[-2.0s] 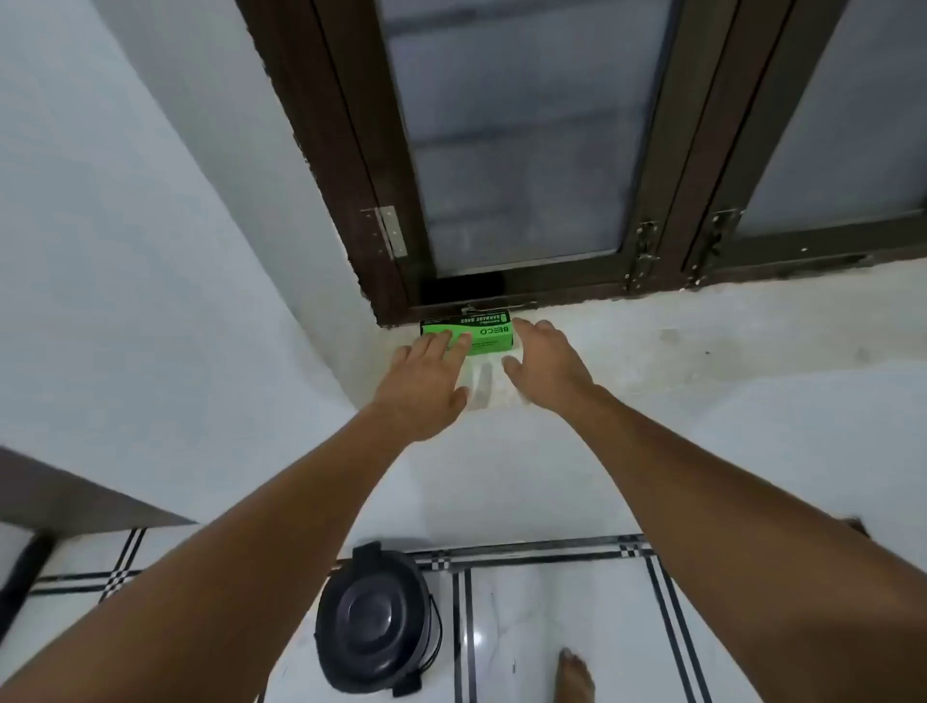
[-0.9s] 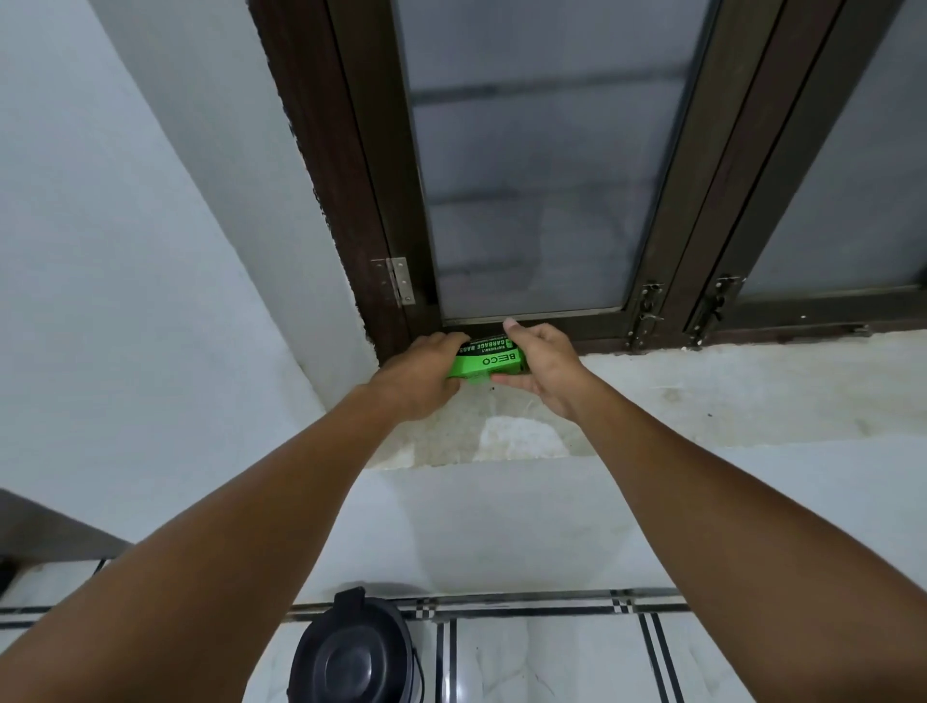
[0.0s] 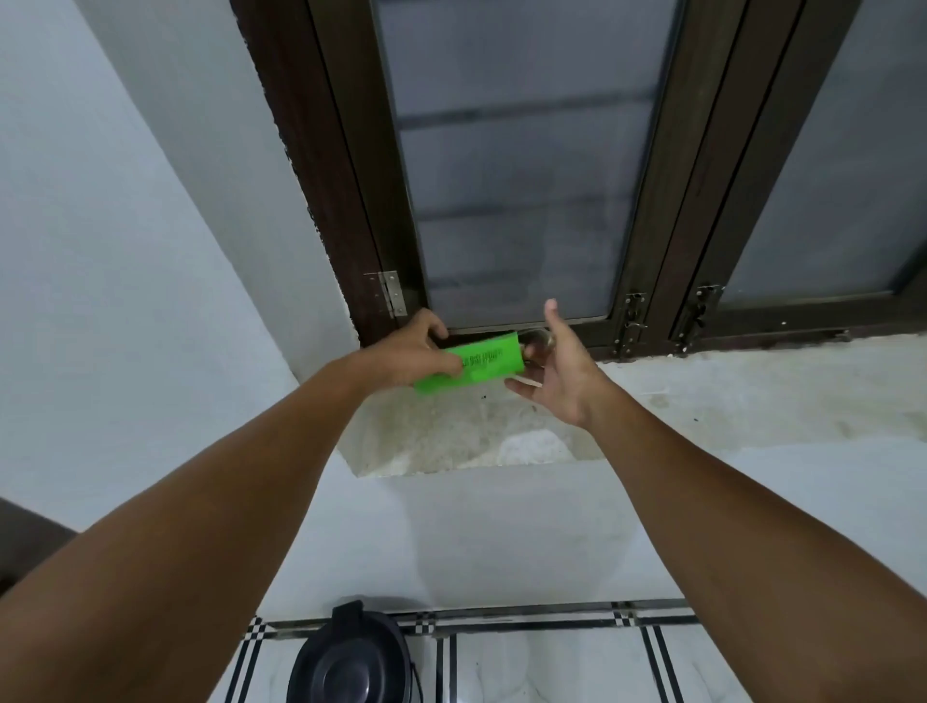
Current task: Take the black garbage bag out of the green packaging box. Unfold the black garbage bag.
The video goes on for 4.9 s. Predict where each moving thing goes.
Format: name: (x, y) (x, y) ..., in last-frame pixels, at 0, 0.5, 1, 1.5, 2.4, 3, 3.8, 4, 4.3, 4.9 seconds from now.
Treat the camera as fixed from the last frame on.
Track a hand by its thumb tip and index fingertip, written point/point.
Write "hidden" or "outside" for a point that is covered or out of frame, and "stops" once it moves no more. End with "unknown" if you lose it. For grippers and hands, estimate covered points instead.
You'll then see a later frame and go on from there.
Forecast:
green packaging box: (471, 362) (480, 335) (468, 328) (453, 384) (423, 406) stops
roll of black garbage bags: hidden hidden (519, 375) (532, 381) (466, 348) (445, 358) (427, 371) (428, 370) (435, 362) (429, 356)
black garbage bag: hidden hidden hidden hidden hidden (489, 353) (482, 367) (484, 380) (494, 368) (487, 359)
left hand: (463, 368)/(450, 340) (471, 308)/(458, 312) (445, 284)/(430, 293) (410, 353)/(412, 378) (474, 337)/(472, 336) (474, 347)/(476, 345) (461, 372)/(445, 327) (465, 368)/(446, 320) (464, 363)/(447, 319) (441, 325)/(449, 342)
right hand: (543, 302)/(521, 341) (528, 340)/(505, 344) (520, 359)/(519, 371) (565, 346)/(566, 370) (475, 313)/(467, 340) (515, 343)/(497, 323) (525, 342)/(515, 326) (467, 337)/(479, 353) (494, 347)/(505, 354) (499, 316)/(506, 337)

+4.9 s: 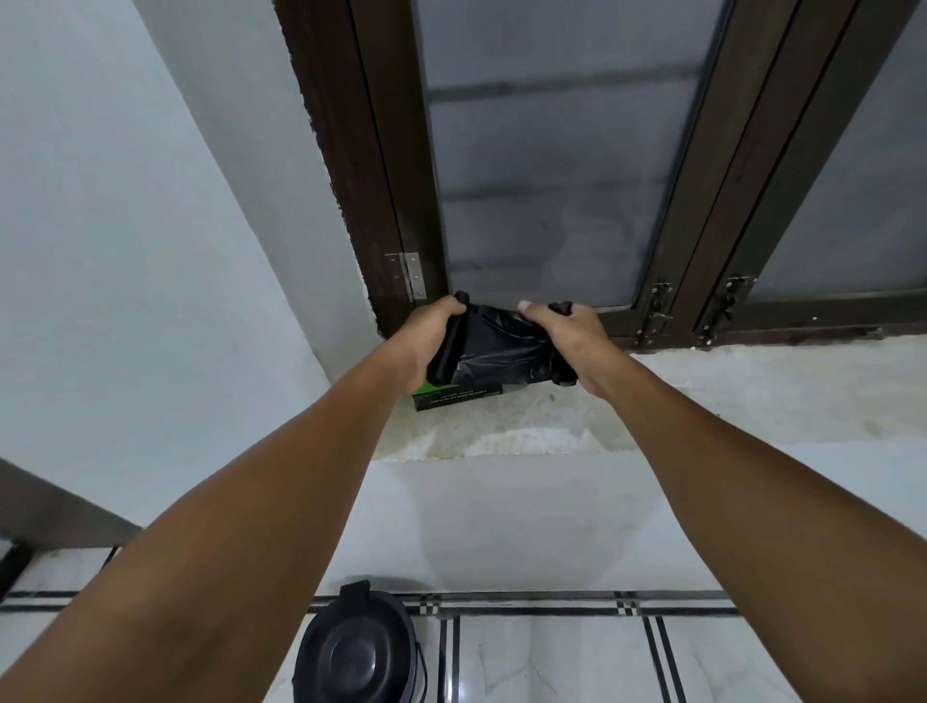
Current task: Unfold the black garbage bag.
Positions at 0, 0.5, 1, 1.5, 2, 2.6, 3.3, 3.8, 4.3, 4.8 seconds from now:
roll of black garbage bags: (450, 341) (454, 339) (460, 334) (440, 339) (454, 342) (467, 338) (474, 350) (480, 342) (474, 338) (472, 303)
black garbage bag: (510, 346) (512, 344) (515, 344) (509, 345) (510, 349) (521, 349) (523, 364) (523, 352) (514, 353) (508, 338)
left hand: (464, 310)/(471, 327) (477, 326)/(476, 323) (492, 300)/(489, 322) (459, 316)/(457, 320) (468, 320)/(469, 323) (475, 326)/(486, 328) (496, 351)/(493, 340) (490, 304)/(507, 327) (483, 305)/(496, 322) (480, 296)/(492, 312)
right hand: (524, 303)/(529, 324) (539, 331)/(547, 324) (522, 310)/(528, 321) (569, 322)/(547, 310) (539, 337)/(547, 341) (514, 308)/(522, 317) (516, 330)/(526, 334) (521, 313)/(523, 324) (508, 312)/(513, 318) (515, 299)/(518, 304)

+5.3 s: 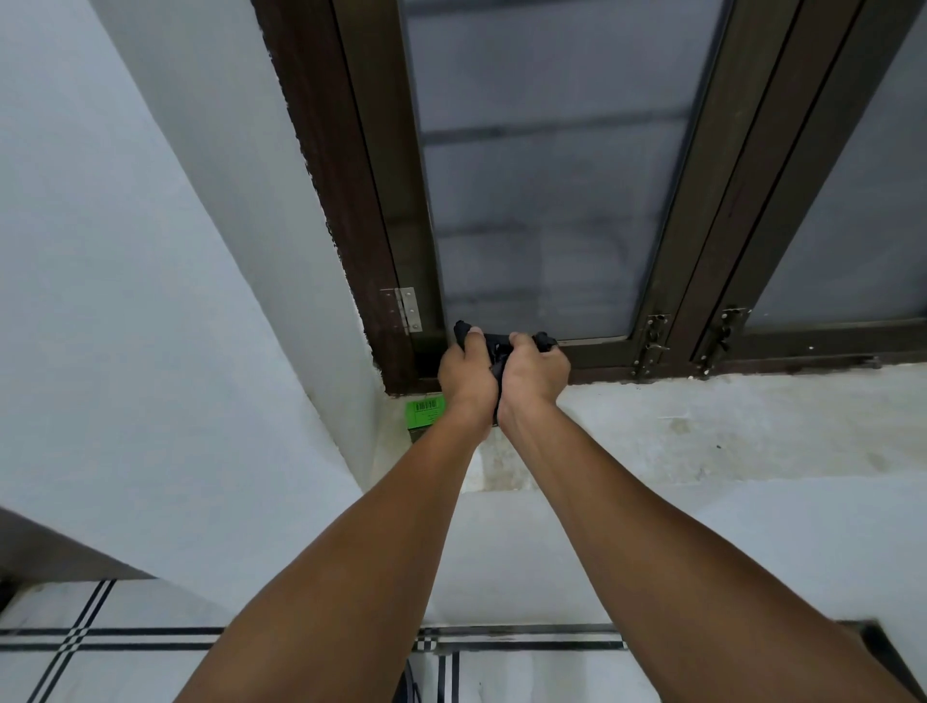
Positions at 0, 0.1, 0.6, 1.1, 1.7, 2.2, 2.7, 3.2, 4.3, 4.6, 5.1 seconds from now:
green packaging box: (427, 415) (427, 415) (427, 415) (427, 415) (427, 415) (427, 415) (427, 415) (470, 398) (476, 376) (475, 379) (473, 386)
roll of black garbage bags: (463, 335) (461, 333) (459, 357) (432, 391) (484, 398) (505, 398) (490, 382) (528, 387) hidden hidden hidden
black garbage bag: (503, 352) (502, 351) (508, 386) (543, 400) (568, 431) (564, 434) (570, 444) (572, 446) (570, 464) stops
left hand: (475, 327)/(489, 347) (473, 328)/(491, 345) (445, 321)/(460, 338) (412, 329)/(414, 349) (484, 363)/(481, 369) (493, 377)/(480, 379) (467, 363)/(462, 376) (455, 423)/(455, 388) (468, 401)/(459, 363) (467, 400)/(456, 360) (466, 404)/(452, 368)
right hand: (514, 341)/(511, 340) (512, 339)/(512, 337) (496, 335)/(503, 351) (507, 373)/(518, 385) (557, 415)/(566, 389) (553, 352)/(557, 351) (498, 379)/(504, 378) (547, 375)/(543, 372) (518, 357)/(518, 353) (519, 358)/(523, 353) (507, 359)/(528, 395)

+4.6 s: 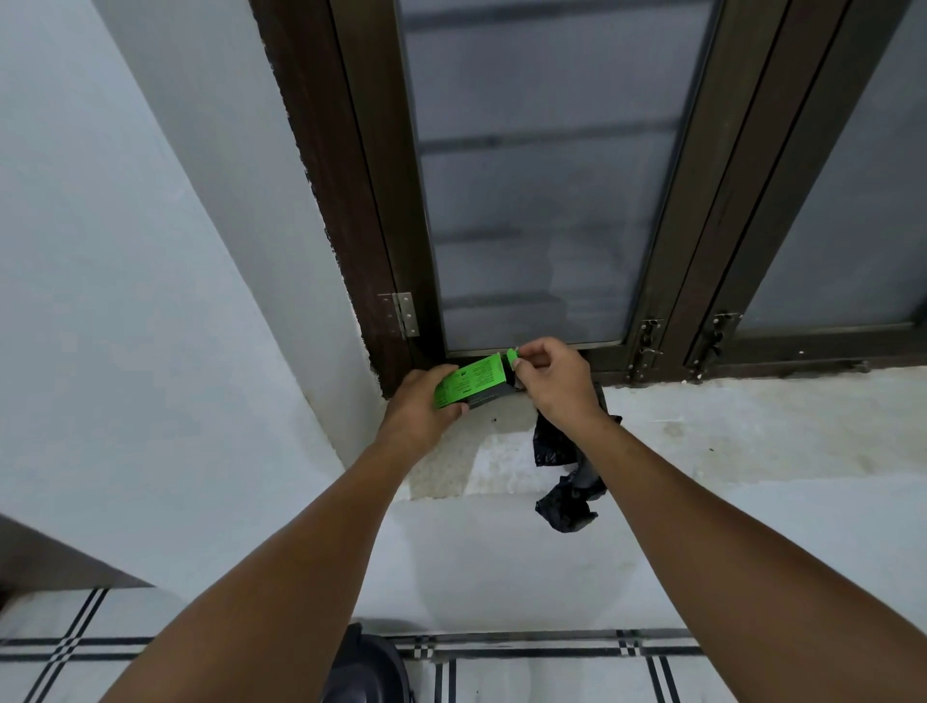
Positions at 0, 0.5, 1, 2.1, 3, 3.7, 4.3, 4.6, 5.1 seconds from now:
green packaging box: (472, 381) (471, 389) (473, 404) stops
black garbage bag: (569, 467) (570, 469) (568, 475) (564, 503) outside outside outside outside outside
left hand: (464, 404)/(454, 364) (464, 407)/(450, 372) (453, 417)/(445, 389) (559, 553)/(554, 540) outside outside outside outside outside
right hand: (516, 361)/(520, 356) (504, 363)/(524, 398) (541, 381)/(544, 366) (574, 481)/(563, 474) outside outside outside outside outside

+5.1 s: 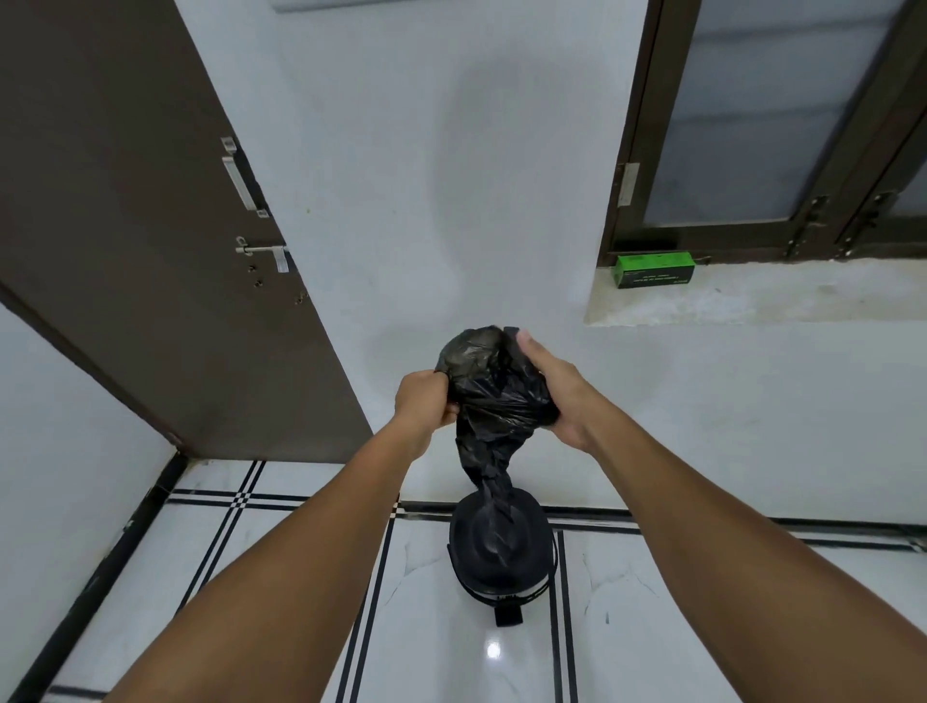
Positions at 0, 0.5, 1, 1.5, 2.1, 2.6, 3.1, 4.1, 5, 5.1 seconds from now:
black garbage bag: (494, 394) (483, 424) (520, 438) (494, 433) (494, 409) (505, 398) (499, 398) (482, 416) (476, 501) (476, 509)
left hand: (435, 396)/(451, 394) (456, 390)/(459, 402) (514, 409)/(501, 360) (437, 401)/(449, 385) (415, 413)/(429, 417) (448, 421)/(457, 382) (434, 433)/(444, 399) (395, 430)/(392, 413) (433, 502)/(427, 513) (439, 513)/(432, 528)
right hand: (509, 339)/(495, 375) (539, 365)/(549, 389) (516, 350)/(522, 396) (526, 437)/(520, 395) (569, 384)/(572, 384) (582, 381)/(567, 373) (558, 360)/(564, 381) (559, 396)/(569, 423) (523, 455)/(527, 471) (520, 461)/(524, 478)

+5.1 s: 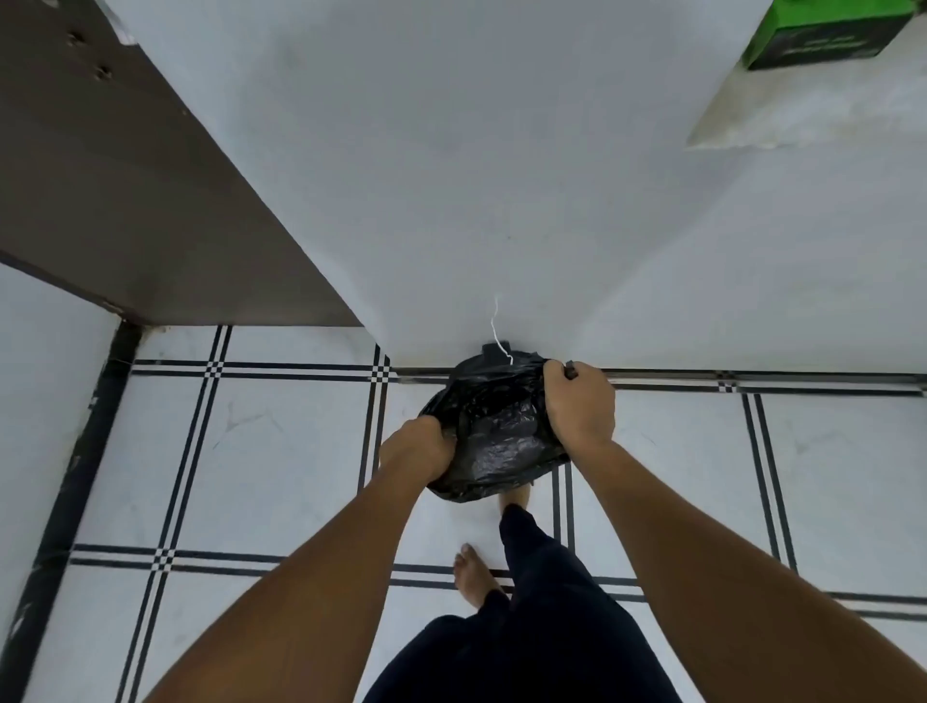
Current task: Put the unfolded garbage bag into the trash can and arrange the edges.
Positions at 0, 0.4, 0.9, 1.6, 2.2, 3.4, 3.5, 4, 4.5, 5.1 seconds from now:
black garbage bag: (495, 428) (506, 467) (504, 454) (505, 459) (499, 431) (503, 450) (503, 447) (503, 429) stops
left hand: (446, 427)/(436, 440) (458, 480)/(456, 485) (471, 459)/(474, 472) (481, 486)/(481, 482) (466, 454)/(454, 430) (443, 434)/(446, 435) (448, 429)/(450, 432) (460, 413)/(456, 401) (464, 408)/(453, 392) (457, 391)/(463, 403)
right hand: (559, 369)/(566, 396) (563, 410)/(567, 433) (547, 435)/(542, 435) (543, 454)/(537, 456) (543, 439)/(543, 428) (572, 436)/(572, 439) (572, 429)/(572, 434) (545, 403)/(545, 403) (519, 387)/(528, 377) (520, 388)/(532, 370)

